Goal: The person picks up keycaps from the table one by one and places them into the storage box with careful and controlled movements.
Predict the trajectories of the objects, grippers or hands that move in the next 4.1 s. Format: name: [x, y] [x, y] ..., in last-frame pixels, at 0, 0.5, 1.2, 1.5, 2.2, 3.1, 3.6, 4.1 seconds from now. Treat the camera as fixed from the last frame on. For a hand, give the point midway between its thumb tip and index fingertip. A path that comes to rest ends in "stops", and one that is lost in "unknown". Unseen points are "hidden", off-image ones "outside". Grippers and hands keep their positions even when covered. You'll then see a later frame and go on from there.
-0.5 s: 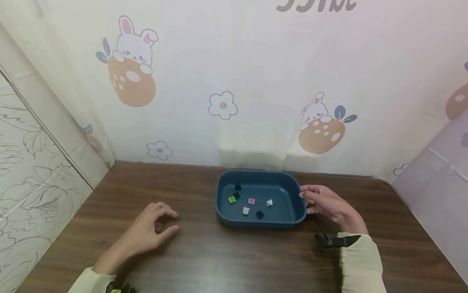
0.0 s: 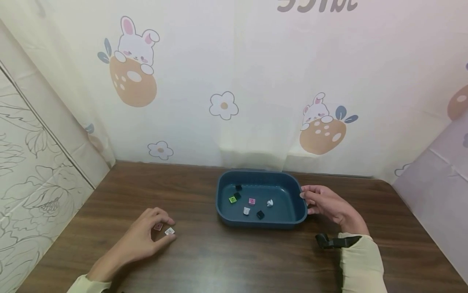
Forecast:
white keycap: [170, 232] [170, 231] [170, 228] [172, 227] [182, 217] [193, 198] [196, 192] [203, 185]
left hand: [181, 233] [178, 237] [179, 233] [180, 232] [190, 221] [201, 202] [204, 196] [211, 189]

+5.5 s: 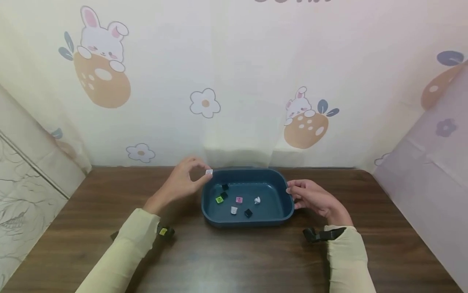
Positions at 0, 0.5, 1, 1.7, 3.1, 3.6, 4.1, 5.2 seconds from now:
white keycap: [209, 173] [211, 171] [217, 169] [222, 172] [214, 203] stops
left hand: [218, 175] [220, 173] [226, 171] [230, 171] [215, 171] [204, 175] [192, 184] [164, 207]

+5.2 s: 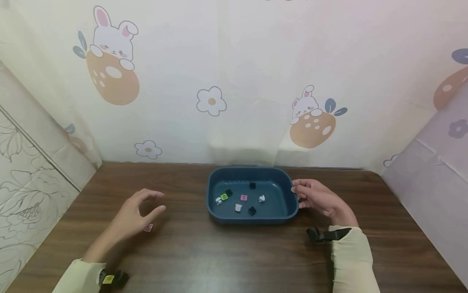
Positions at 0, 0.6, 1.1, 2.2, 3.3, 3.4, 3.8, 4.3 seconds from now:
pink keycap: [148, 228] [148, 228] [148, 228] [147, 228] [153, 218] [154, 216] [160, 208] [172, 200]
left hand: [170, 203] [162, 218] [158, 229] [158, 231] [163, 222] [164, 220] [170, 212] [179, 203]

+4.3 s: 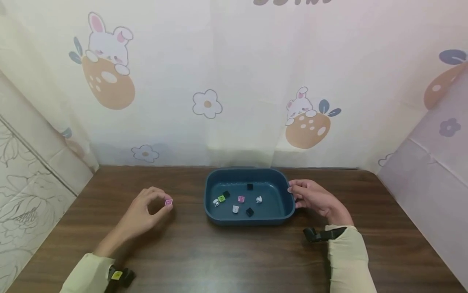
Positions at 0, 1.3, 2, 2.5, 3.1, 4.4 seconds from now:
pink keycap: [169, 203] [189, 182] [205, 173] [211, 172] [222, 171] [236, 172]
left hand: [177, 206] [199, 184] [213, 178] [221, 176] [232, 175] [245, 176]

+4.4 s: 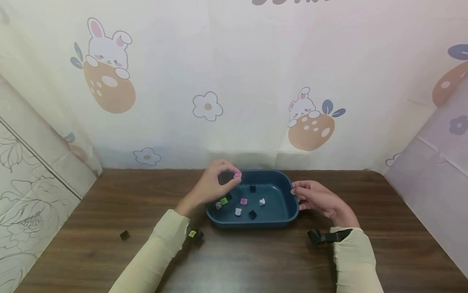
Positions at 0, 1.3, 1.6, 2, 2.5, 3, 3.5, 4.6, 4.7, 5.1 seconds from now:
pink keycap: [238, 175] [228, 188] stops
left hand: [247, 179] [242, 175] [237, 175] [228, 177] [215, 183] [197, 185] [175, 194] [148, 211] [146, 213] [141, 222]

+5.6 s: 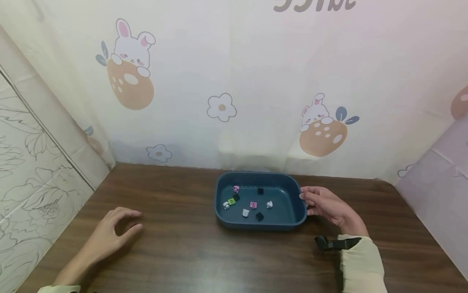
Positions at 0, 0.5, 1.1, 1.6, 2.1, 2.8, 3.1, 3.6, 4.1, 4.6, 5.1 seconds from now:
black keycap: [136, 228] [136, 228] [135, 227] [135, 227] [140, 219] [150, 206] [158, 203] [169, 197] [181, 192] [195, 189] [205, 185]
left hand: [147, 223] [143, 228] [141, 232] [141, 231] [147, 223] [157, 210] [164, 206] [174, 201] [187, 195] [201, 192] [210, 189]

